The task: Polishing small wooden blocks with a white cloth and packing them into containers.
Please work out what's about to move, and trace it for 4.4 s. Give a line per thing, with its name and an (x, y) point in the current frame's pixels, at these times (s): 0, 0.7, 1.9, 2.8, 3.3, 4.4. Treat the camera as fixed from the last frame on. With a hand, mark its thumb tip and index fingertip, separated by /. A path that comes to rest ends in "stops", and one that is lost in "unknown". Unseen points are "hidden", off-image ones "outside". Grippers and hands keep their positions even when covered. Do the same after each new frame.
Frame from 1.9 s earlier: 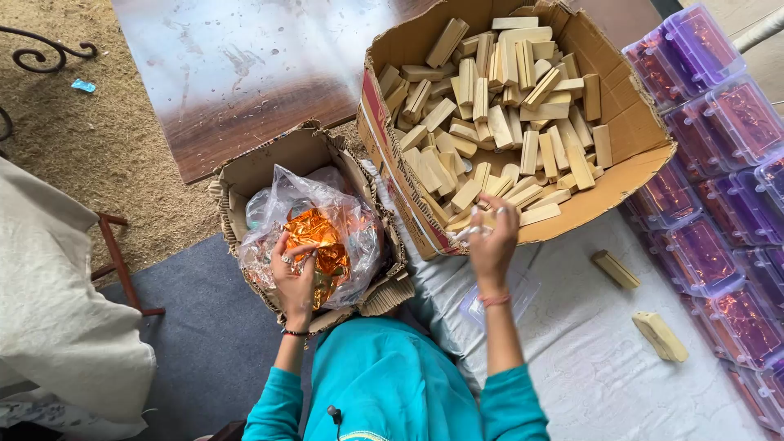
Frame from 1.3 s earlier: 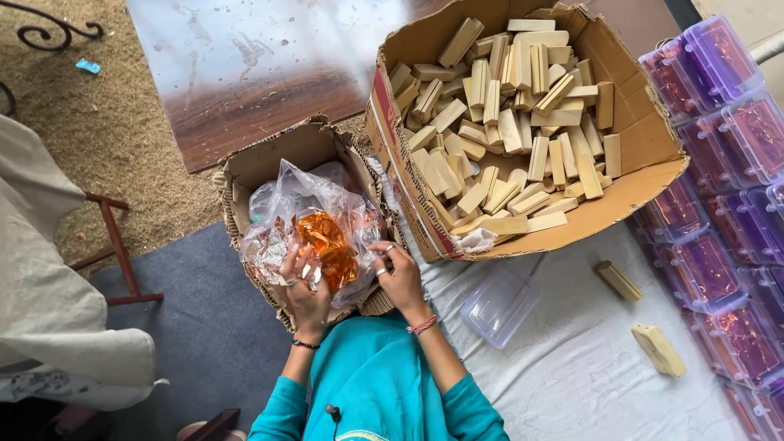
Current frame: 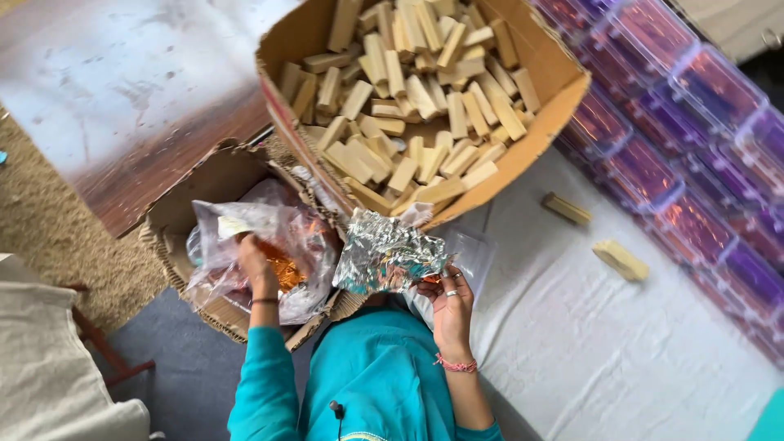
orange and silver foil sheet: (390, 255) (525, 323) (561, 313) (571, 327) (570, 335) (570, 317)
small stack of wooden blocks: (620, 260) (620, 260) (620, 260) (620, 260) (604, 295) (587, 310)
left hand: (246, 233)/(256, 230) (475, 306)/(460, 263) (536, 306)/(529, 283) (557, 367)/(579, 309) (556, 367)/(581, 312) (570, 306)/(571, 281)
right hand: (446, 275)/(440, 267) (556, 374)/(545, 365) (575, 360)/(578, 338) (628, 289)/(657, 268) (612, 314)/(622, 302) (600, 318)/(605, 296)

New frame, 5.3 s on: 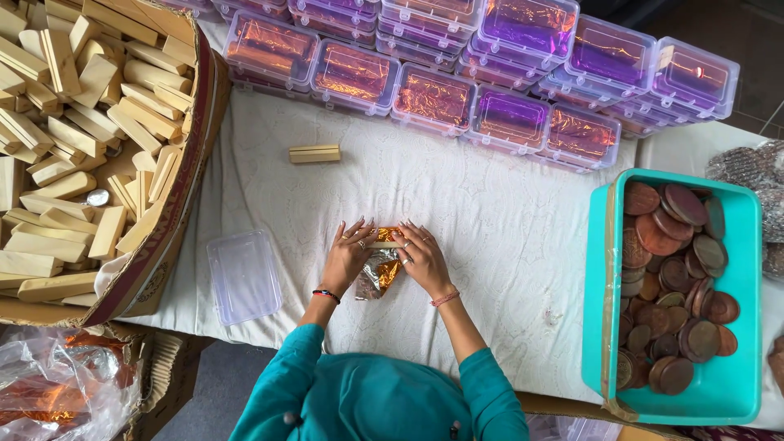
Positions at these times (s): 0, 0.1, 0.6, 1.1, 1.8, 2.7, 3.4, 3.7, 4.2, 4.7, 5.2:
orange and silver foil sheet: (381, 262) (382, 261) (382, 261) (390, 256) (392, 247) (393, 241) (395, 268) (394, 266) (390, 268) (397, 274) (391, 284)
left hand: (372, 251)/(378, 231) (373, 251)/(378, 233) (363, 280)/(375, 257) (376, 270)/(386, 257) (380, 253)/(379, 240) (379, 234)/(373, 229) (380, 262)/(381, 252) (374, 256)/(379, 251) (370, 253)/(369, 237) (379, 275)/(384, 266) (382, 296)/(383, 261)
right hand: (398, 249)/(393, 231) (397, 249)/(392, 234) (401, 249)/(398, 236) (404, 252)/(401, 239) (406, 258)/(403, 245) (408, 235)/(409, 229) (402, 271)/(406, 255) (408, 261)/(406, 258) (408, 263)/(406, 258) (406, 267)/(401, 259) (402, 293)/(401, 274)

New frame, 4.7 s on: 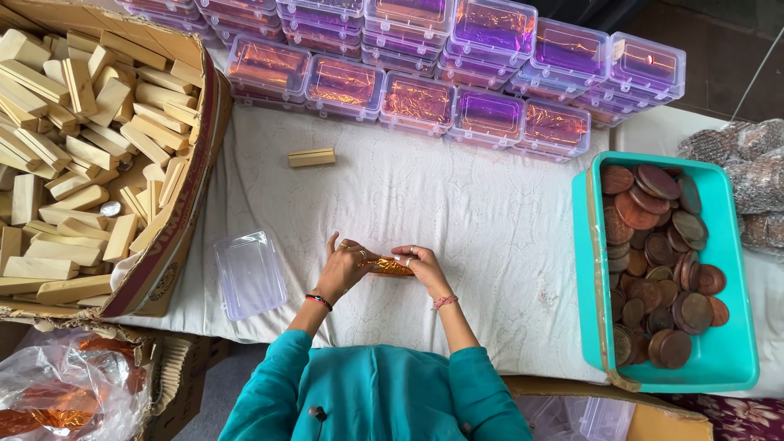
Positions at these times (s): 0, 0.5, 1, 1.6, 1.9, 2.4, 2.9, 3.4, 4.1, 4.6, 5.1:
orange and silver foil sheet: (390, 266) (384, 275) (380, 283) (392, 276) (405, 268) (422, 261) (423, 240) (388, 223) (365, 251) (361, 262) (360, 268)
clear hinged plastic container: (250, 274) (250, 274) (250, 274) (292, 265) (316, 262) (345, 264) (360, 256) (370, 254) (370, 277) (362, 283) (364, 283)
left hand: (372, 266)/(377, 258) (377, 286)/(375, 253) (358, 283)/(338, 246) (313, 297)/(287, 267) (321, 297)/(310, 262) (336, 281)/(314, 251) (345, 263)/(342, 244) (356, 276)/(355, 252) (352, 308)/(360, 302) (340, 315)/(353, 306) (339, 313)/(352, 305)
right hand: (398, 258)/(393, 253) (396, 282)/(393, 264) (391, 296)/(393, 276) (402, 288)/(410, 273) (414, 281)/(425, 265) (431, 271)/(434, 259) (438, 250)/(432, 238) (409, 229)/(395, 225) (374, 266)/(381, 247) (375, 277)/(379, 258) (376, 279)/(380, 264)

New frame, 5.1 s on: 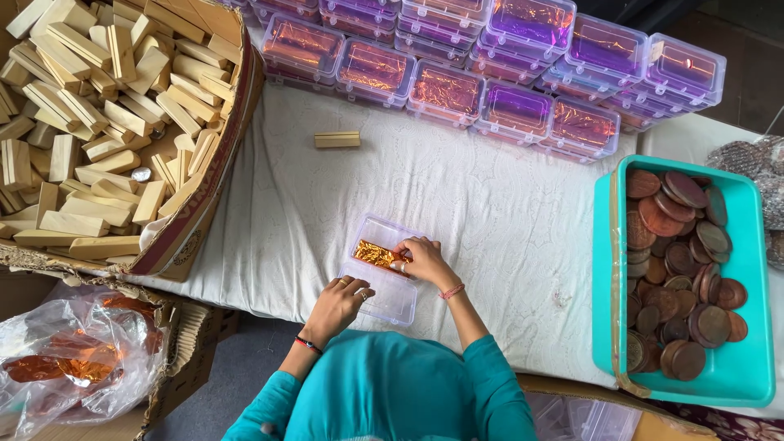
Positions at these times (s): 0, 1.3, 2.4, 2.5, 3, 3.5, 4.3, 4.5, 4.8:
orange and silver foil sheet: (380, 256) (337, 197) stops
clear hinged plastic container: (385, 271) (363, 213) (384, 203) (385, 204) (382, 203) stops
clear plastic bag of foil sheets: (76, 353) (76, 353) (124, 341) (138, 341) (158, 339) (149, 345) (160, 340) (156, 340) (146, 342)
left hand: (357, 298)/(370, 292) (274, 318)/(259, 300) (150, 323)/(114, 351) (155, 329)/(125, 343) (215, 306)/(222, 312) (141, 328)/(136, 339) (166, 352)/(156, 359) (145, 348)/(146, 354) (97, 371)/(107, 380)
right hand: (394, 269)/(399, 255) (391, 204)/(393, 202) (418, 222)/(412, 224) (419, 224)/(412, 225) (416, 223)/(409, 225) stops

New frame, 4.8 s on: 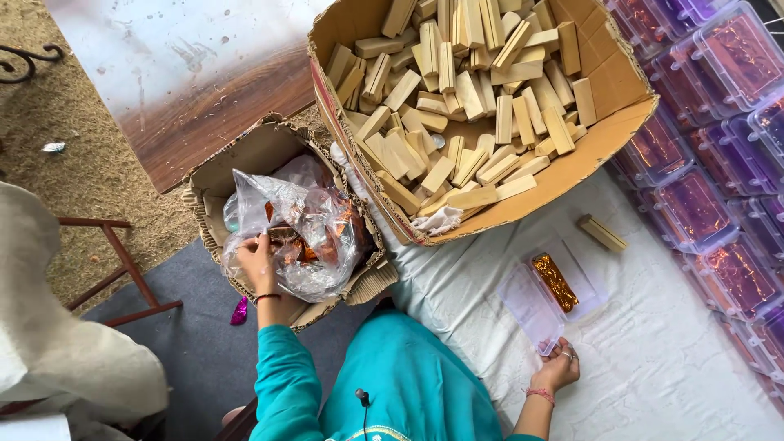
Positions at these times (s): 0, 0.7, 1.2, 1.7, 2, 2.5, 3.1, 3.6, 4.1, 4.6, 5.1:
brown and silver foil sheet: (279, 235) (269, 234) (416, 293) (544, 402) (581, 381) (584, 363) (582, 367) (549, 359) (571, 364) (581, 371) (584, 370)
small stack of wooden blocks: (601, 233) (601, 233) (601, 233) (601, 233) (601, 233) (601, 233) (601, 233) (585, 228) (563, 346) (612, 343) (609, 352)
clear hinged plastic container: (550, 294) (543, 291) (532, 289) stops
clear plastic bag of foil sheets: (294, 230) (291, 220) (282, 211) stops
left hand: (263, 233)/(261, 242) (247, 232)/(254, 241) (401, 263)/(395, 257) (544, 351)/(536, 353) (523, 381)/(529, 361) (463, 369)/(478, 355) (572, 377)/(590, 352) (551, 379)/(562, 353) (566, 382)/(590, 358) (589, 349)/(601, 329) (591, 345)/(605, 338)
right hand: (569, 343)/(561, 337) (563, 346)/(554, 338) (566, 355)/(579, 341) (563, 428)/(568, 413) (613, 401)/(608, 395) (609, 382)/(642, 387) (625, 371)/(656, 374) (586, 245)/(596, 221) (560, 366)/(572, 350) (593, 353)/(628, 347) (627, 350)/(658, 341)

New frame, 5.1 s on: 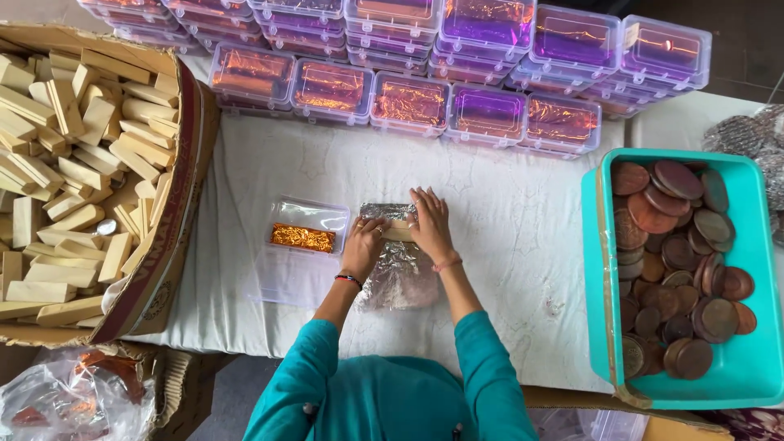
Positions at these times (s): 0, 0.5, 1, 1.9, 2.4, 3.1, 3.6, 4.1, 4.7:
left hand: (387, 237)/(389, 223) (379, 240)/(387, 225) (386, 244)/(389, 210) (380, 252)/(390, 229) (390, 239)/(394, 213) (389, 248)/(394, 234) (374, 304)/(380, 286) (390, 283)/(383, 262) (384, 254)/(392, 242)
right hand: (410, 214)/(413, 190) (406, 238)/(405, 224) (409, 248)/(403, 238) (415, 244)/(401, 235) (413, 248)/(399, 240) (405, 251)/(401, 233) (404, 252)/(403, 234) (407, 250)/(404, 236) (406, 262)/(405, 243)

